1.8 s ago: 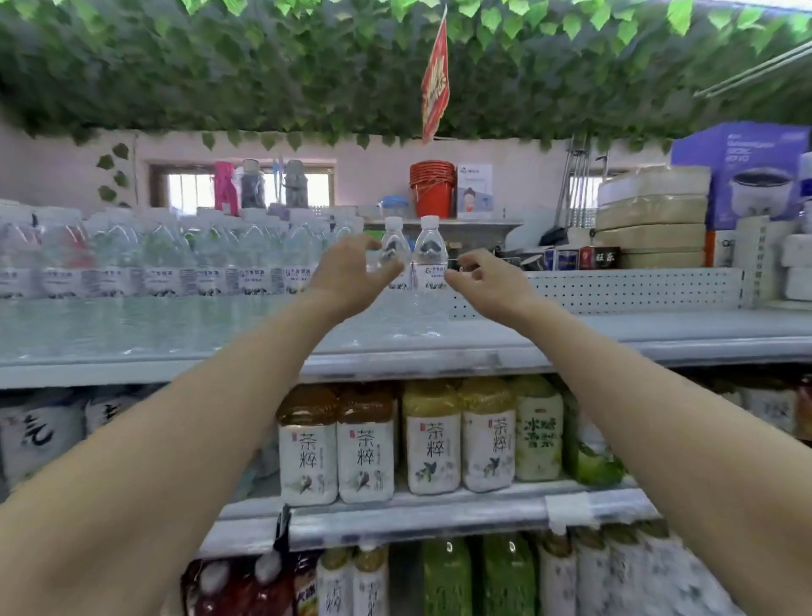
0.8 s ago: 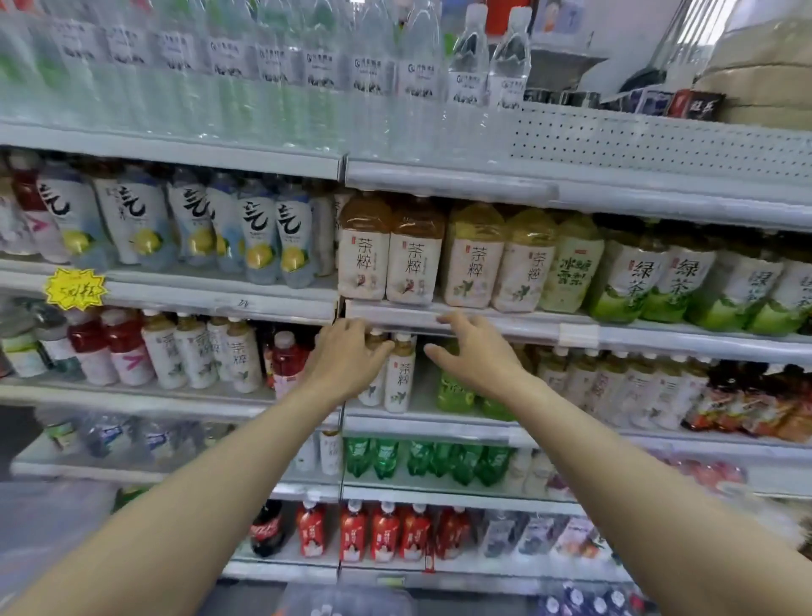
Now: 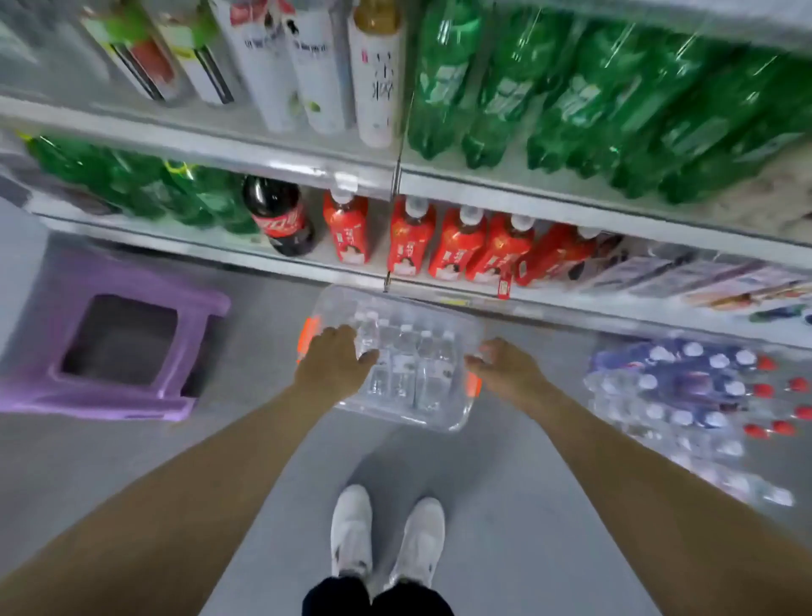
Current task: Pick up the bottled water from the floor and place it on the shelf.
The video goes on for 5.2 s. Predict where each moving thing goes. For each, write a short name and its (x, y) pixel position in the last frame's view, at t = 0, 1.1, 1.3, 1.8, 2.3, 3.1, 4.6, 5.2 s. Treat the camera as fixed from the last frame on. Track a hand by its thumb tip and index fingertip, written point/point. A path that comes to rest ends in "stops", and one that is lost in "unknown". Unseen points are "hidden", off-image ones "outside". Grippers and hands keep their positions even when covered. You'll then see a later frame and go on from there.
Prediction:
clear water bottle with white label: (367, 345) (365, 351) (362, 353) (360, 354) (372, 303) hidden hidden hidden
clear water bottle with white label: (440, 372) (438, 370) (435, 370) (421, 368) (553, 357) hidden hidden hidden
left hand: (372, 349)/(348, 339) (374, 371)/(348, 359) (372, 371)/(346, 367) (378, 364)/(358, 367) (396, 281)/(377, 305) unknown
right hand: (463, 357)/(479, 350) (419, 388)/(450, 379) (419, 383)/(435, 381) (414, 376)/(411, 373) (563, 446)/(489, 369) unknown

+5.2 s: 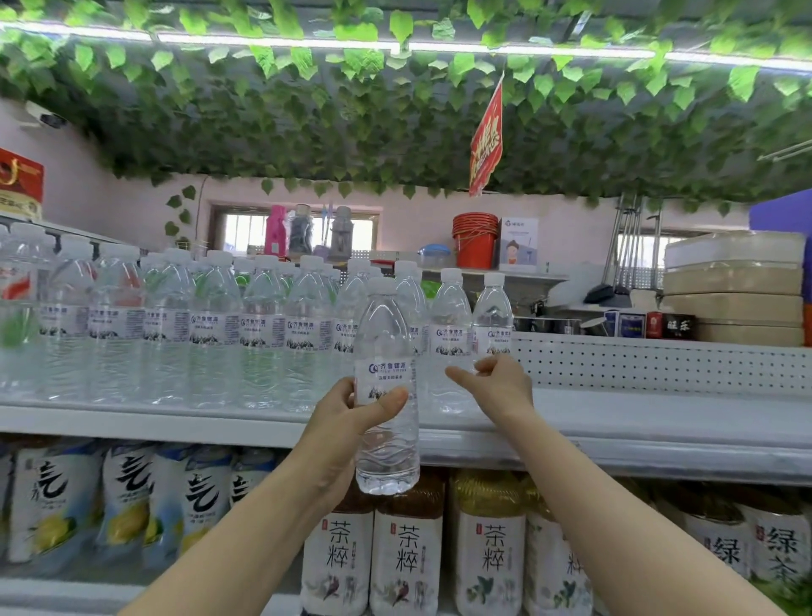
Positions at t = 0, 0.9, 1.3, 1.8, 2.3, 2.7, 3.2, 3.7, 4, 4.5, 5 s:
clear water bottle with white label: (386, 385) (535, 321) (518, 339) (510, 348) (501, 347) (501, 346) (496, 339) stops
left hand: (409, 399)/(395, 379) (545, 302)/(511, 252) (531, 313)/(528, 251) (520, 325)/(509, 261) (509, 324)/(499, 266) (507, 326)/(496, 268) (508, 300)/(483, 258) (335, 390)/(317, 394) (242, 559)/(217, 537) outside outside
right hand: (447, 367)/(475, 367) (519, 371)/(523, 362) (507, 384)/(509, 373) (501, 392)/(503, 383) (489, 387)/(497, 379) (487, 387)/(496, 384) (522, 341)/(536, 344) (432, 407)/(469, 390) (343, 577)/(395, 505) outside outside

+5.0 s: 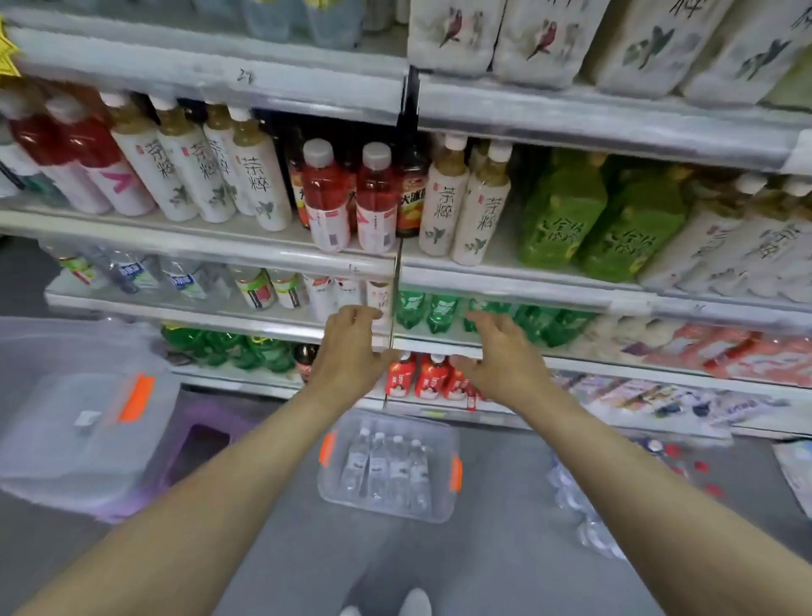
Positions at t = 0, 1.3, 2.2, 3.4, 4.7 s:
clear water bottle with white label: (355, 464) (359, 461) (354, 445) (546, 41) hidden
clear water bottle with white label: (420, 476) (416, 473) (413, 463) hidden outside
left hand: (397, 350)/(378, 312) (371, 465)/(352, 469) (363, 446)/(352, 453) (648, 47)/(557, 41) unknown
right hand: (455, 356)/(470, 312) (406, 485)/(419, 474) (404, 464)/(410, 469) unknown

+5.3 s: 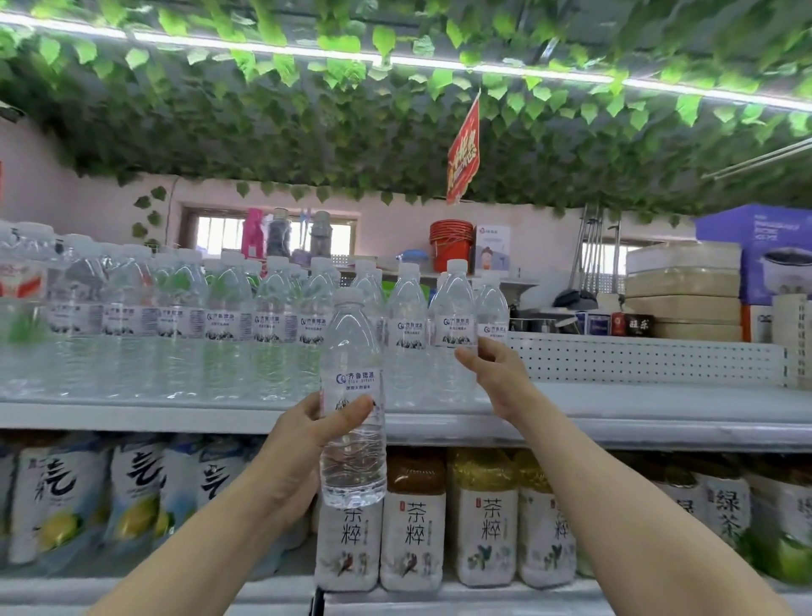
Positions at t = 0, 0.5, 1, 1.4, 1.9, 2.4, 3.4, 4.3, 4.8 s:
clear water bottle with white label: (351, 398) (359, 406) (409, 397) (504, 359) (566, 335) (530, 324) (504, 338) stops
left hand: (373, 408)/(368, 394) (379, 417)/(376, 402) (425, 407)/(414, 394) (515, 367)/(497, 360) (566, 320)/(525, 294) (531, 308)/(516, 241) (508, 322)/(499, 263) (514, 326)/(495, 262) (481, 337)/(436, 331)
right hand: (455, 351)/(455, 338) (449, 354)/(460, 340) (458, 364)/(467, 355) (507, 392)/(492, 369) (549, 373)/(545, 348) (512, 357)/(510, 333) (492, 373)/(491, 353) (496, 375)/(502, 362) (533, 356)/(547, 340)

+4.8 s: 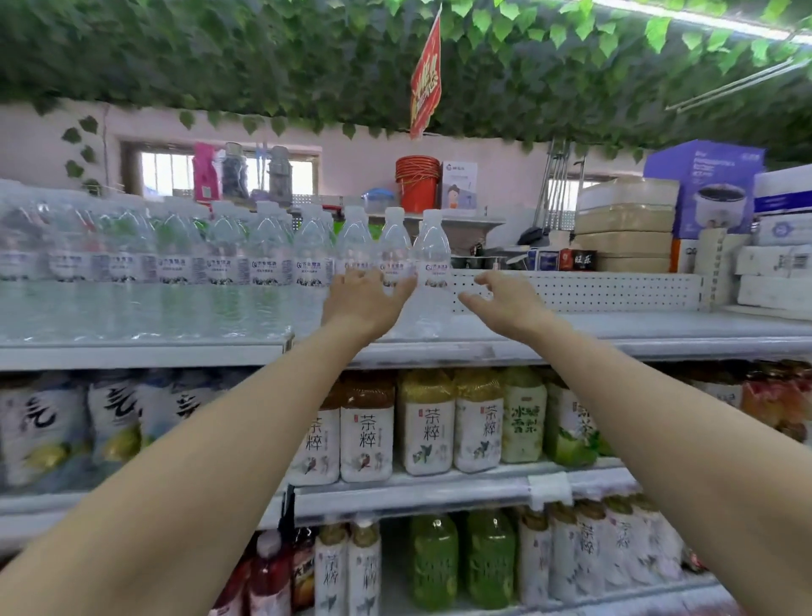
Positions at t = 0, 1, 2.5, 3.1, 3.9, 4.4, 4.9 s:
left hand: (413, 275)/(377, 272) outside outside outside outside outside outside
right hand: (459, 290)/(477, 276) outside/(441, 586) outside outside outside outside outside

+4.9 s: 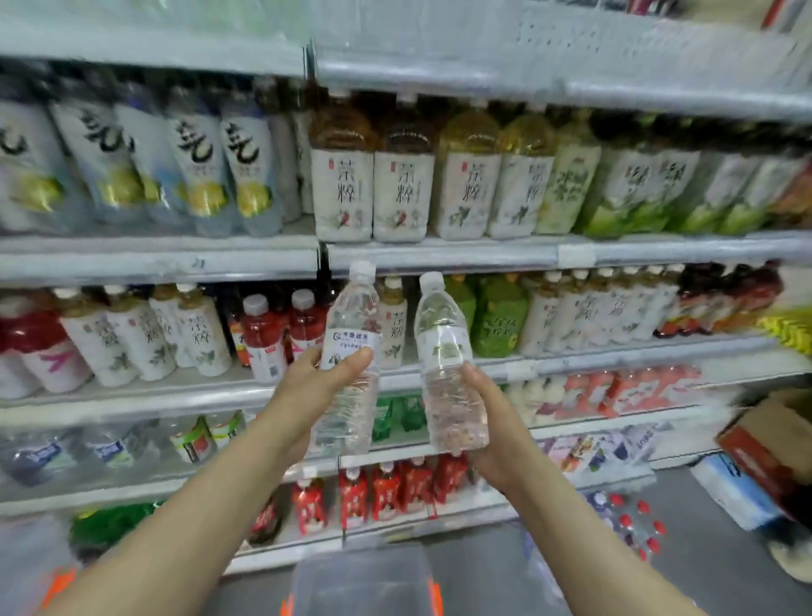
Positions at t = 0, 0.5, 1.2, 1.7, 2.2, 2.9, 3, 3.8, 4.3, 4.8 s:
clear water bottle with white label: (349, 359) (415, 65) outside outside outside outside outside outside outside outside
clear water bottle with white label: (448, 363) (580, 87) outside outside outside outside outside outside outside outside
left hand: (375, 343)/(348, 339) (465, 31)/(431, 50) outside outside outside outside outside outside outside outside
right hand: (452, 371)/(433, 371) (548, 123)/(553, 107) outside outside outside (559, 3)/outside (552, 9)/(551, 1) (563, 7)/(564, 2) (561, 19)/(560, 10) (547, 12)/(558, 9)

